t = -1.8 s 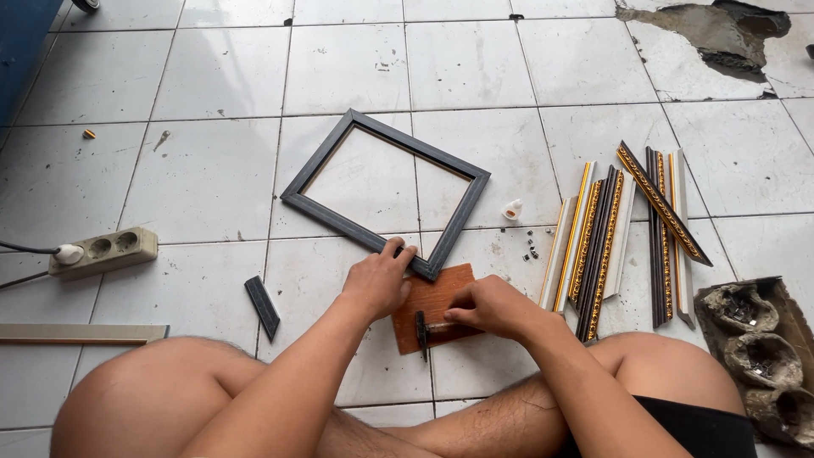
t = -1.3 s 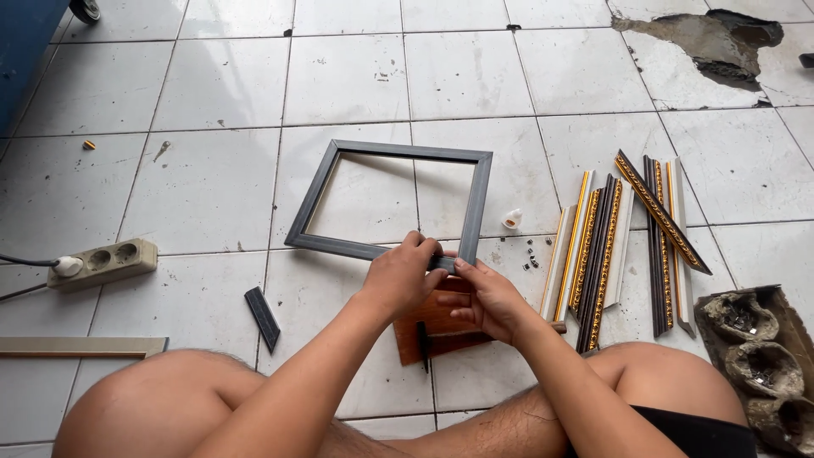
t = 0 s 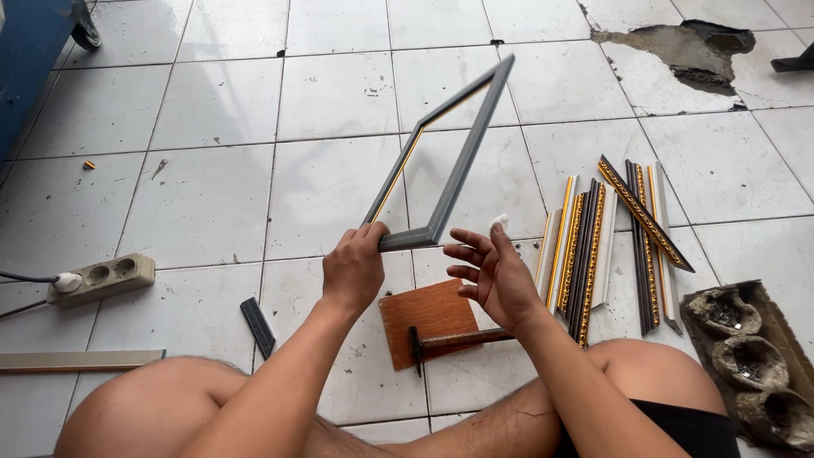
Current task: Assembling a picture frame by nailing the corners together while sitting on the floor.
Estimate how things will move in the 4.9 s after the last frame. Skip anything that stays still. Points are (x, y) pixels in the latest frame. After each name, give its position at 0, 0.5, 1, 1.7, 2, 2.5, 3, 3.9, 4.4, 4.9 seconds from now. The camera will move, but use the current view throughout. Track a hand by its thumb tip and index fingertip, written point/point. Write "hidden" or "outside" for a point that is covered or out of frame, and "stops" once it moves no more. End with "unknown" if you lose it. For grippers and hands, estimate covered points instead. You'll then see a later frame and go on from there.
dark grey picture frame: (439, 159) (416, 221) (399, 215) (411, 212) (404, 215) (408, 215) stops
left hand: (372, 248)/(385, 242) (380, 298)/(387, 282) (394, 300)/(407, 288) (397, 306)/(412, 288) (403, 304)/(418, 296) (386, 286)/(361, 307) (409, 328)/(413, 295) (401, 344)/(411, 305) stops
right hand: (499, 223)/(455, 234) (456, 294)/(446, 279) (460, 309)/(462, 289) (452, 323)/(455, 289) (474, 300)/(473, 277) (528, 273)/(529, 268) (527, 283)/(518, 273) (518, 272)/(516, 260) (455, 283)/(447, 272) (434, 293)/(424, 262)

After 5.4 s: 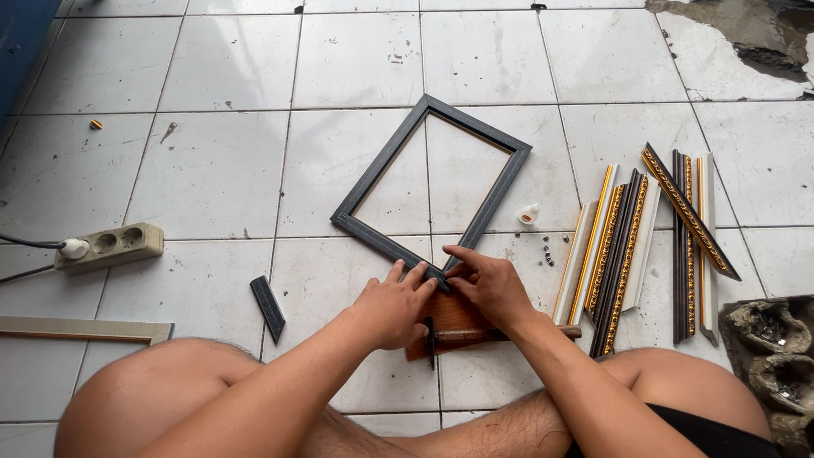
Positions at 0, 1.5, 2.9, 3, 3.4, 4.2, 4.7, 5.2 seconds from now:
wooden-handled hammer: (481, 336) (494, 344) (490, 300) (503, 286) (506, 282) (493, 305) stops
left hand: (422, 328)/(432, 282) (409, 332)/(427, 298) (416, 320)/(434, 286) (421, 317)/(440, 282) (426, 327)/(449, 289) stops
right hand: (454, 282)/(444, 248) (472, 355)/(466, 326) (490, 299)/(485, 295) (500, 287)/(500, 284) (493, 283)/(496, 270) (477, 296)/(463, 269) (478, 288)/(467, 257) (478, 287)/(468, 256)

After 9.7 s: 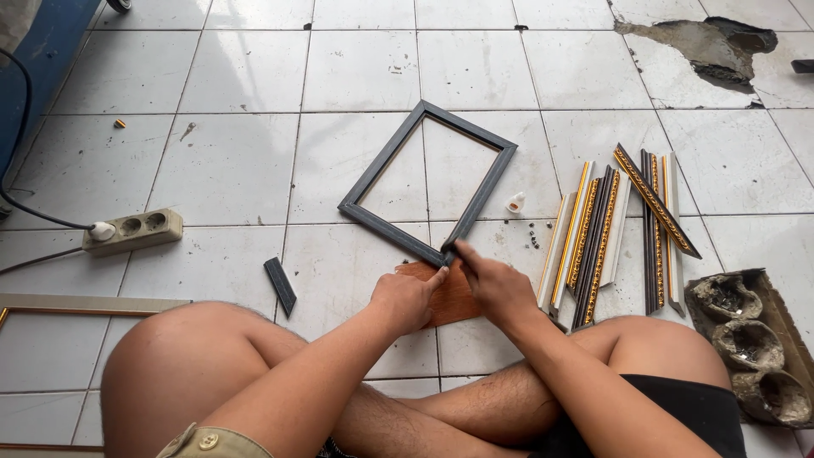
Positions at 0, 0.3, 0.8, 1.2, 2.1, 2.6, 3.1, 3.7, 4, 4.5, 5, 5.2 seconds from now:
dark grey picture frame: (429, 182) (429, 182) (429, 182) (429, 182) (429, 182) (420, 184) (437, 165) (417, 220) (392, 197) (403, 193) (404, 190) (403, 183)
wooden-handled hammer: (483, 275) (483, 266) (484, 266) (485, 266) (482, 324) (471, 330) stops
left hand: (424, 310)/(438, 273) (424, 309)/(439, 273) (423, 310)/(438, 274) (423, 308)/(438, 272) (406, 271)/(414, 238) (408, 268)/(412, 244) (449, 220)/(427, 239) (438, 252)/(445, 234) (374, 244)/(401, 231) (362, 236)/(386, 226) (440, 310)/(435, 267) (432, 302)/(431, 257)
right hand: (469, 269)/(460, 244) (469, 260)/(459, 233) (469, 261)/(459, 234) (469, 259)/(459, 232) (460, 343)/(454, 332) (448, 278)/(447, 291) (491, 220)/(463, 223) (501, 222)/(453, 245) (495, 229)/(473, 252) (455, 277)/(458, 276) (451, 306)/(458, 286) (447, 301)/(456, 279)

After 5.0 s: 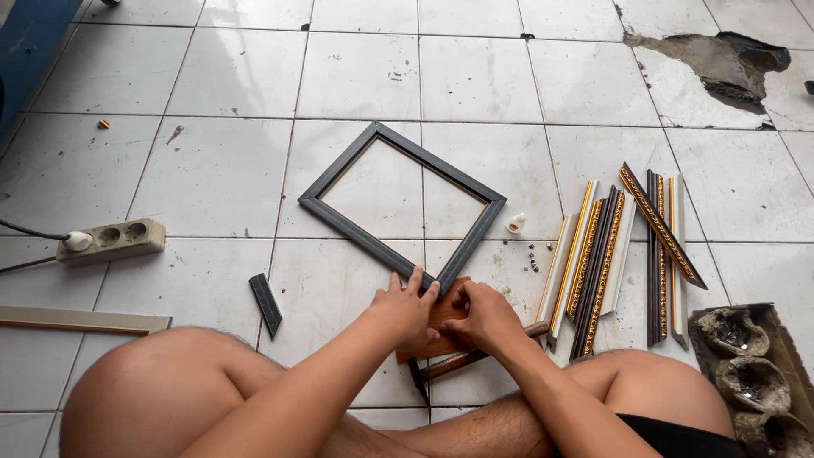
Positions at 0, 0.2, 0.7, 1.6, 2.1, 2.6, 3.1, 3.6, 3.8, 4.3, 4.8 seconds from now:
left hand: (437, 333)/(433, 286) (429, 324)/(430, 275) (426, 324)/(433, 275) (412, 303)/(418, 274) stops
right hand: (448, 327)/(456, 306) (445, 322)/(455, 299) (457, 304)/(464, 290) (469, 266)/(465, 259) (443, 278)/(431, 272) (443, 279)/(438, 242) (440, 280)/(436, 244) (441, 272)/(438, 268) (442, 277)/(439, 270) (443, 279)/(440, 272) (448, 279)/(447, 272)

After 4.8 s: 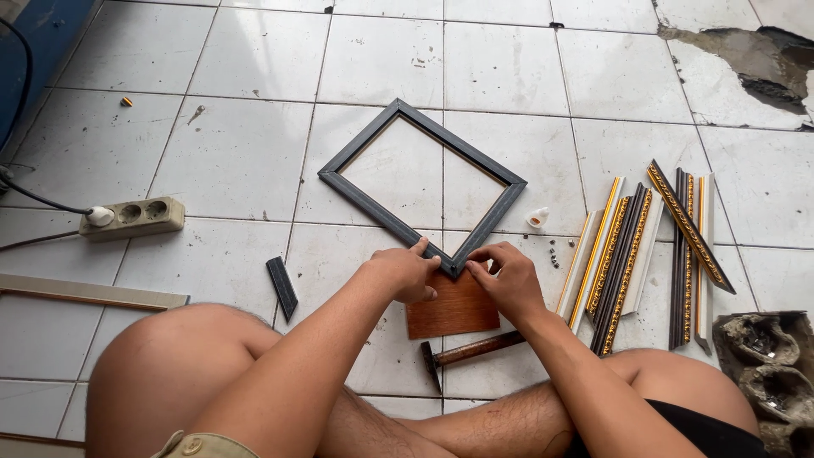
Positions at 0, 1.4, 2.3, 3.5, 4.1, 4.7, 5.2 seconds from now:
wooden-handled hammer: (482, 346) (520, 278) (499, 279) stops
left hand: (431, 294)/(436, 265) (445, 333)/(446, 315) (451, 343)/(437, 315) (467, 333)/(459, 299) (465, 338)/(453, 309) (452, 351)/(444, 306) (432, 302)/(428, 278)
right hand: (469, 266)/(468, 260) (512, 280)/(506, 244) (493, 281)/(480, 245) stops

